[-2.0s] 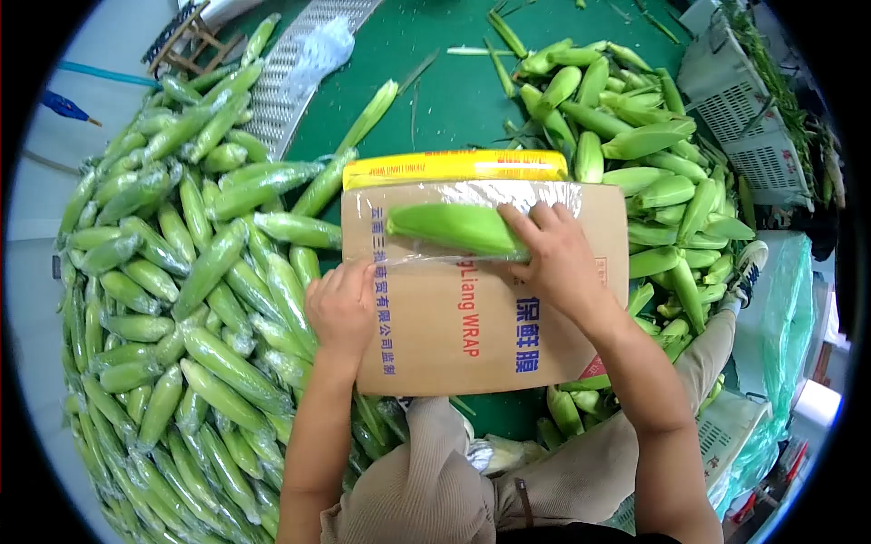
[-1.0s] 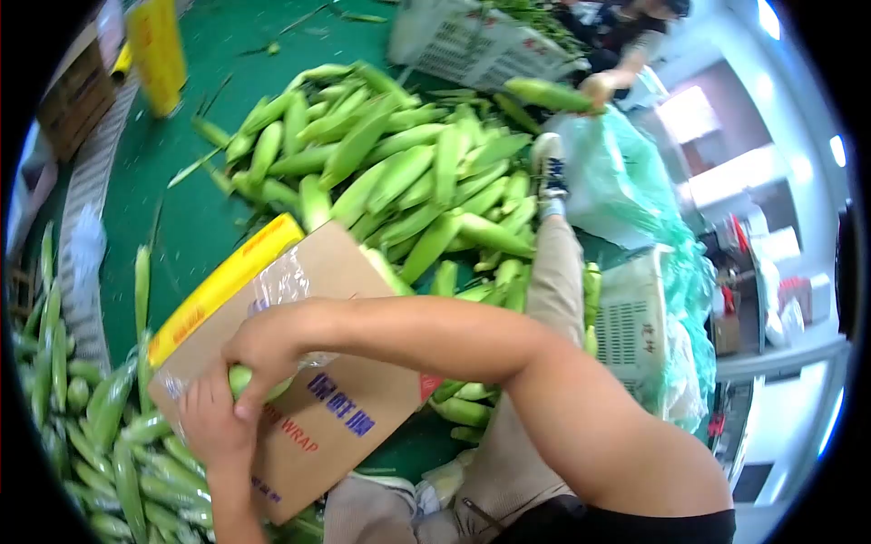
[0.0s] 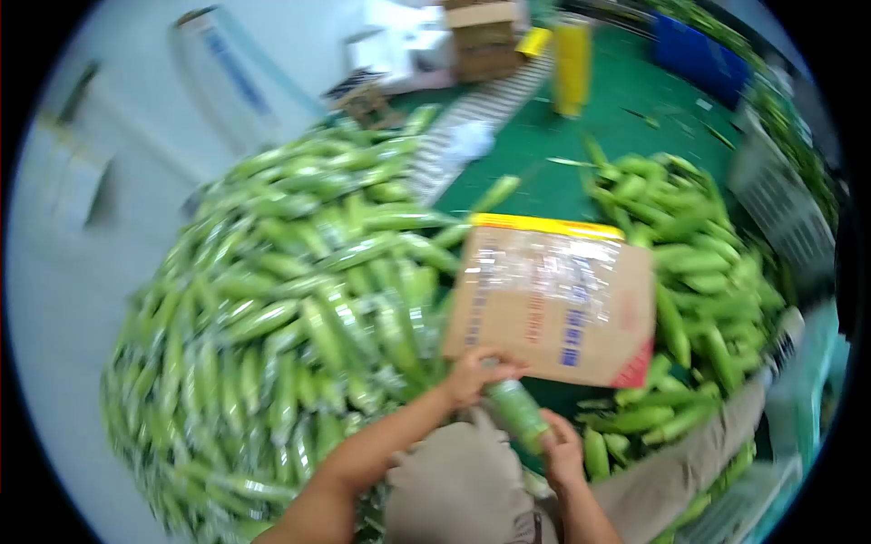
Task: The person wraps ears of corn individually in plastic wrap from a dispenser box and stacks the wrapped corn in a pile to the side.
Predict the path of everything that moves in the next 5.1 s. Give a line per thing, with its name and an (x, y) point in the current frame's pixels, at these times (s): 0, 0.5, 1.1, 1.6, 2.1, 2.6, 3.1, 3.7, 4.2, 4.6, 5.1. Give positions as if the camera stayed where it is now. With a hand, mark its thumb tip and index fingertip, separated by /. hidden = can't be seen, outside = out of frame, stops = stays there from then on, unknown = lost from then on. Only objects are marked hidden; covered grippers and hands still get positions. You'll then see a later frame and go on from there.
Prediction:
ear of corn in green husk: (516, 412) (239, 165) hidden hidden hidden hidden hidden hidden hidden hidden hidden
ear of corn in green husk: hidden hidden (700, 298) (559, 253) (558, 261) (536, 243) (528, 326) (547, 255) (562, 272) (551, 278) (533, 413)
left hand: (507, 370)/(514, 357) (295, 148)/(304, 143) (527, 330)/(531, 298) (538, 276)/(541, 238) (538, 276)/(543, 241) (499, 289)/(496, 260) (490, 318)/(488, 308) (536, 254)/(540, 241) (539, 281)/(552, 234) (528, 296)/(534, 255) (512, 417)/(520, 393)
right hand: (540, 430)/(540, 415) (620, 326)/(623, 309) (671, 323)/(698, 313) (593, 264)/(591, 224) (615, 276)/(615, 268) (568, 277)/(571, 240) (557, 351)/(555, 311) (547, 274)/(560, 243) (549, 255)/(560, 257) (538, 252)/(528, 224) (535, 269)/(529, 240)

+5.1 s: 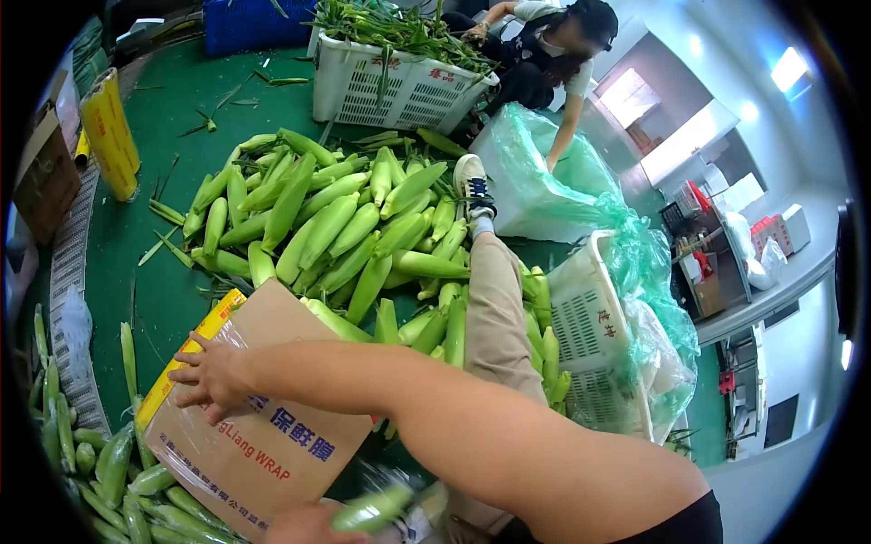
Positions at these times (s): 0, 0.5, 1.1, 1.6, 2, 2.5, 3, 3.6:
ear of corn in green husk: (386, 325) (386, 325) (386, 325) (386, 325) (375, 303) (172, 426) (199, 396) (173, 405)
left hand: (366, 539)/(340, 509) outside/(270, 524) unknown
right hand: (211, 426)/(180, 405) (400, 538)/(372, 515) (308, 503)/(270, 452) (384, 343)/(404, 317) (366, 316)/(379, 285) (201, 421)/(164, 403) (277, 389)/(253, 386) (216, 399)/(183, 365)

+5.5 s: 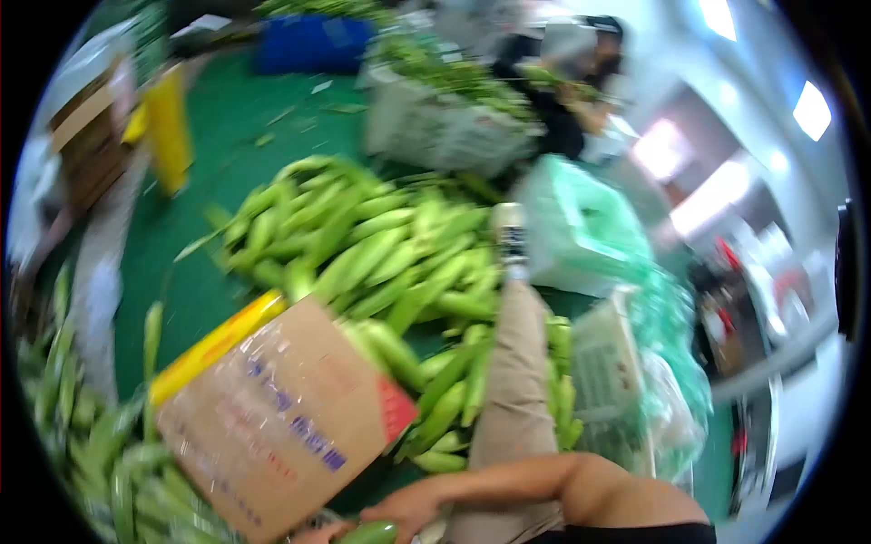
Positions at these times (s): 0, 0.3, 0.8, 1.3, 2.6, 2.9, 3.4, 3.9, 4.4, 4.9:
ear of corn in green husk: (365, 534) (282, 537) hidden hidden hidden hidden hidden hidden hidden hidden
ear of corn in green husk: hidden hidden hidden (319, 338) (228, 407) (265, 483) (225, 401) (304, 467) (364, 538) hidden
left hand: outside/(354, 533) outside/(241, 512) unknown
right hand: (394, 541)/(365, 521) outside/(312, 516) (383, 353)/(392, 331) (352, 376)/(347, 335) (271, 414)/(242, 384) (306, 483)/(263, 451) (244, 424)/(226, 386) (241, 444)/(207, 417) outside/(379, 528) (256, 512)/(229, 470)

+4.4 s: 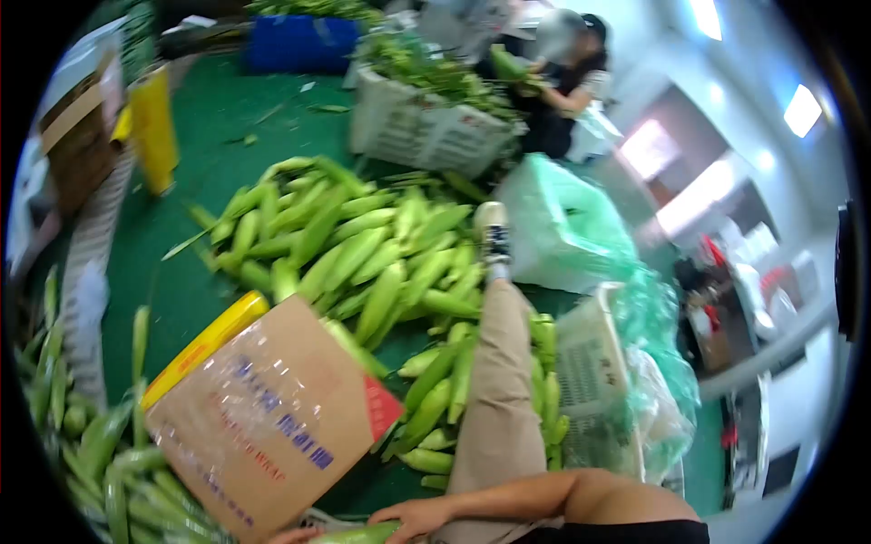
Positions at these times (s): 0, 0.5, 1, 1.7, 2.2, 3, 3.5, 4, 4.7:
ear of corn in green husk: hidden hidden hidden hidden hidden (290, 419) (230, 399) (229, 400) (208, 406)
right hand: outside/(368, 526) (245, 510)/(217, 469) (397, 422)/(402, 415) (439, 391)/(464, 361) (446, 397)/(464, 364) (336, 433)/(319, 379) (330, 367)/(329, 330) (311, 406)/(298, 403) (249, 409)/(218, 377)

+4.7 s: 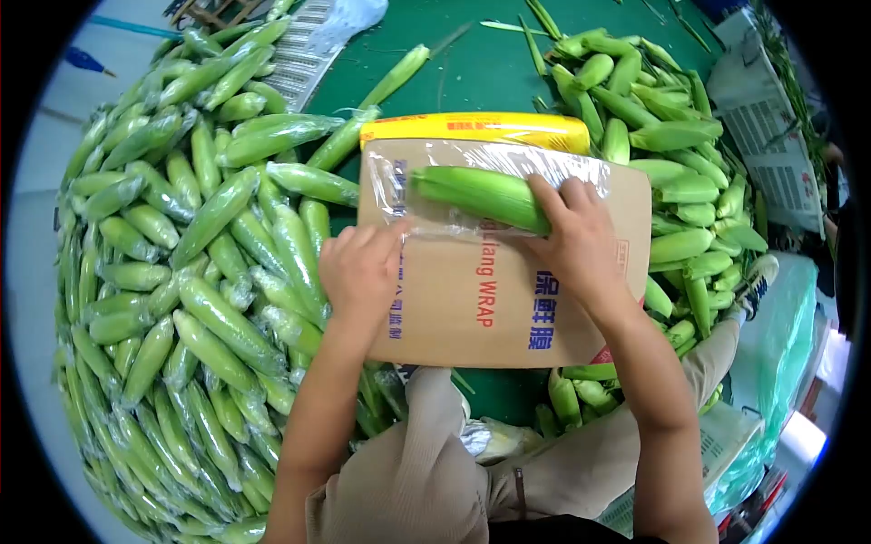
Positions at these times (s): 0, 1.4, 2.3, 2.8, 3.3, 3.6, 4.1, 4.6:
ear of corn in green husk: (483, 196) (513, 340) (399, 360) hidden hidden hidden hidden hidden
ear of corn in green husk: hidden hidden hidden hidden hidden (706, 293) (504, 238) (507, 234)
left hand: (403, 250)/(399, 223) (482, 369)/(501, 323) (416, 381)/(395, 287) (207, 213)/(194, 186) (481, 310)/(481, 263) (476, 311)/(475, 262) (495, 263)/(506, 194) (489, 260)/(511, 200)
right hand: (528, 237)/(534, 180) (467, 286)/(441, 222) (504, 307)/(483, 224) (652, 325)/(672, 310) (644, 301)/(659, 278) (677, 306)/(697, 280) (535, 276)/(532, 221) (589, 269)/(595, 250)

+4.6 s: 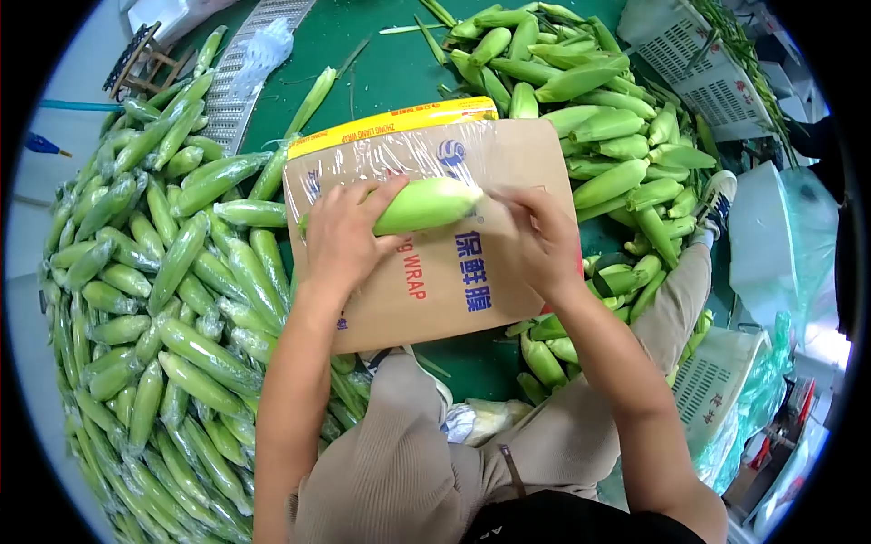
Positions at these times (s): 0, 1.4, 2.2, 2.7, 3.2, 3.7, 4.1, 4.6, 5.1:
ear of corn in green husk: (408, 207) (362, 167) (455, 398) (163, 354) hidden hidden hidden hidden hidden
ear of corn in green husk: hidden hidden hidden hidden hidden hidden (703, 215) (424, 195) (418, 200)
left hand: (401, 235)/(401, 176) (375, 188)/(380, 136) (420, 428)/(457, 383) (150, 371)/(155, 300) (239, 256)/(215, 219) (383, 265)/(369, 227) (379, 270)/(374, 244) (402, 227)/(400, 186) (399, 226)/(410, 191)
right hand: (495, 217)/(493, 197) (400, 190)/(400, 138) (477, 416)/(469, 365) (231, 424)/(203, 322) (608, 257)/(611, 234) (654, 200)/(662, 175) (701, 223)/(715, 203) (470, 232)/(462, 176) (510, 215)/(513, 191)

